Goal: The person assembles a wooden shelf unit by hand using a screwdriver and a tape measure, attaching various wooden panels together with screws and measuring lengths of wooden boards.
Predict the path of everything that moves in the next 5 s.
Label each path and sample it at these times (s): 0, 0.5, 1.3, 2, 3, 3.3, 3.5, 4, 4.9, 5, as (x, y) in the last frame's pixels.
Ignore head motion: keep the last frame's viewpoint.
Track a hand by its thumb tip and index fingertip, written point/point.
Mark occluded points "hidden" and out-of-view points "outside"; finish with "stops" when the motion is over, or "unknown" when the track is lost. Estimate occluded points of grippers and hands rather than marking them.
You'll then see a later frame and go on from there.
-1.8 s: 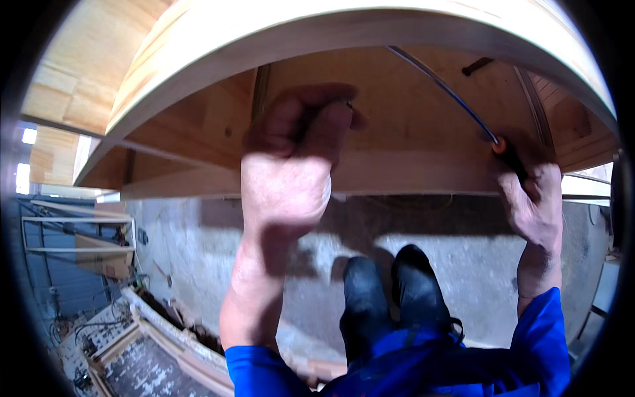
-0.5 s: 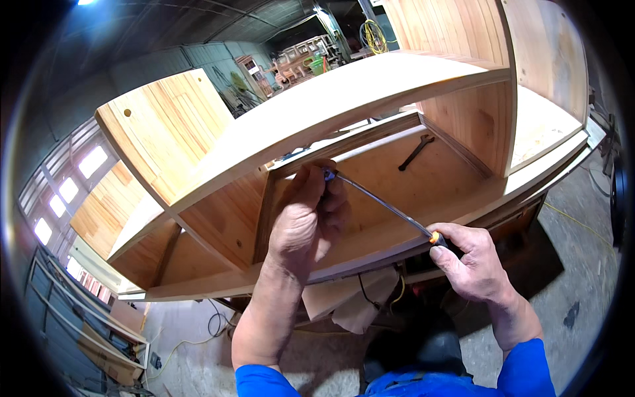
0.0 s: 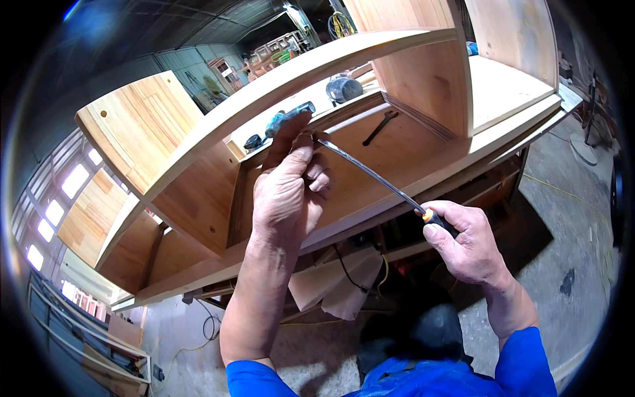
long screwdriver with black and orange handle: (396, 191) (407, 189) (442, 159) (465, 139) (457, 132) (458, 134) (463, 135) (473, 139) (479, 141) (480, 142)
small round metal cam fastener: (315, 139) (332, 124) (378, 93) (419, 69) (409, 63) (405, 63) (411, 58) (413, 41) hidden hidden
left hand: (305, 139)/(308, 121) (319, 126)/(333, 113) (368, 86)/(377, 88) (416, 61)/(422, 65) (404, 56)/(414, 59) (404, 57)/(412, 58) (409, 53)/(415, 56) (411, 39)/(409, 34) (410, 36)/(413, 36) (409, 37)/(414, 37)
right hand: (432, 227)/(426, 213) (433, 228)/(425, 217) (464, 202)/(470, 172) (477, 182)/(482, 160) (474, 172)/(472, 169) (473, 174)/(469, 168) (475, 178)/(473, 166) (486, 180)/(483, 170) (492, 186)/(487, 175) (493, 186)/(489, 174)

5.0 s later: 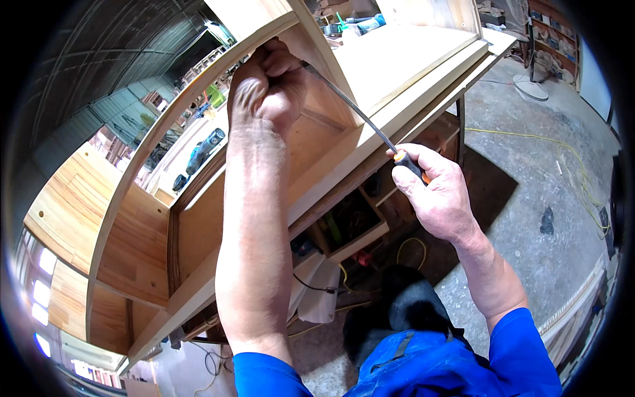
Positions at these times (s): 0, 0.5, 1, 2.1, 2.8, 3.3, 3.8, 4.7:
long screwdriver with black and orange handle: (374, 126) (380, 126) (373, 102) (380, 124) (385, 125) (393, 129) (395, 133) (393, 141)
left hand: (264, 40)/(264, 39) (266, 43)/(272, 42) (272, 43)/(277, 43) (267, 44)/(275, 51) stops
right hand: (402, 173)/(396, 159) (405, 171)/(399, 156) (396, 149)/(393, 135) (401, 166)/(399, 154) (408, 167)/(403, 155) (412, 172)/(409, 159) (413, 174)/(410, 161) (414, 180)/(412, 168)

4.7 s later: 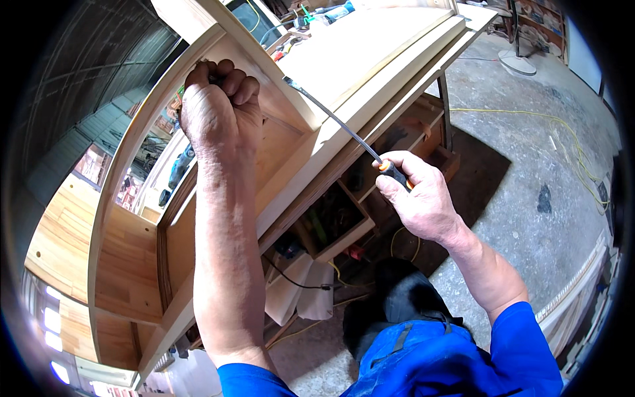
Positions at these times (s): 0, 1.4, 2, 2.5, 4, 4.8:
long screwdriver with black and orange handle: (359, 140) (289, 108) (285, 103) (276, 110) (276, 107) (216, 127)
left hand: (212, 63)/(217, 63) (210, 67)/(221, 53) (223, 74)/(232, 59) (164, 108)/(143, 123) (293, 205)/(273, 174) (226, 167)/(230, 179)
right hand: (386, 181)/(383, 167) (315, 140)/(315, 125) (315, 132)/(317, 116) (307, 140)/(305, 123) (307, 144)/(302, 121) (223, 155)/(228, 155)

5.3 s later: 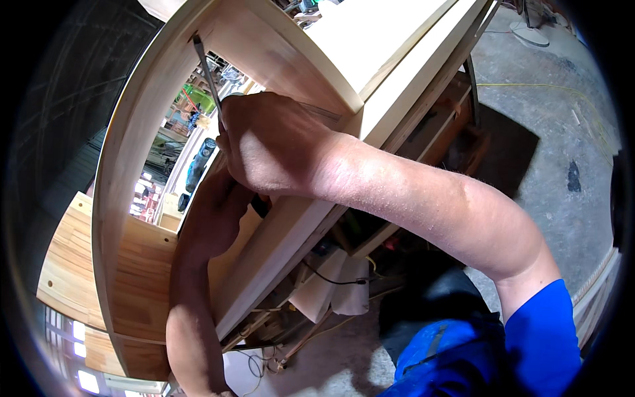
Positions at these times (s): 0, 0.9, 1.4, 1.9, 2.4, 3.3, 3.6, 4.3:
long screwdriver with black and orange handle: (220, 114) (213, 106) (213, 105) (232, 132) (253, 161) (294, 280) (498, 228) (290, 39)
left hand: (257, 181)/(259, 193) (261, 188)/(267, 189) (270, 189)/(272, 184) (261, 200)/(271, 192) (255, 204)/(255, 212) (265, 322)/(274, 316) outside (87, 62)/(91, 68)
right hand: (235, 141)/(251, 149) (240, 144)/(245, 152) (238, 139)/(239, 148) (223, 133)/(242, 148) (242, 146)/(270, 156) (294, 281)/(319, 292) (468, 240)/(462, 284) (286, 28)/(293, 36)

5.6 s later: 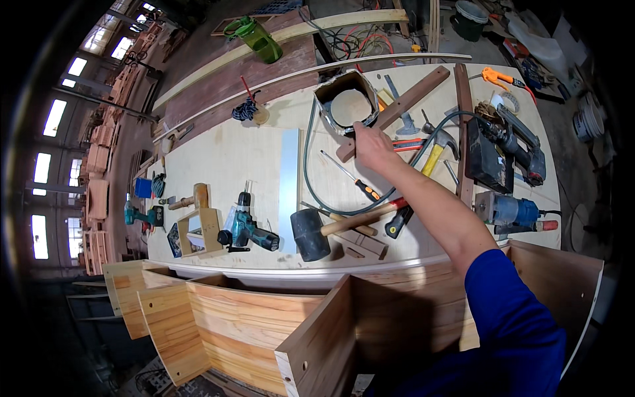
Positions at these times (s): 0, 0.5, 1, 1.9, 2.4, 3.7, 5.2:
dark brown wooden strip: (397, 109) (396, 114) (399, 127) stops
small worn cardboard box: (347, 103) (348, 113) (344, 125) (350, 125) (339, 132) stops
left hand: outside outside outside outside outside outside (201, 243)/(203, 241)
right hand: (367, 145)/(366, 135) (367, 142)/(367, 141) (361, 134)/(348, 124) (358, 108)/(355, 99) (328, 142)/(328, 134) (180, 391)/(174, 383) (271, 361)/(275, 356)

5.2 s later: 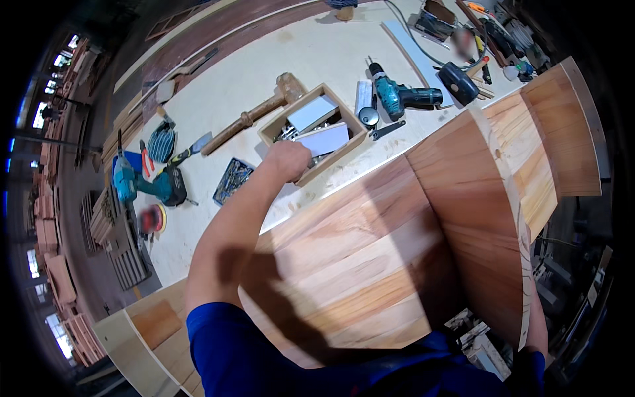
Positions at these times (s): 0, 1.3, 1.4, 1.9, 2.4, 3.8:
narrow chisel with wooden handle: hidden (261, 129) (252, 116) hidden (542, 229) hidden
left hand: (297, 168)/(296, 168) (258, 116)/(259, 119) (236, 104)/(239, 104) unknown
right hand: (505, 223)/(501, 218) (493, 217)/(492, 217) (495, 219)/(492, 219) unknown

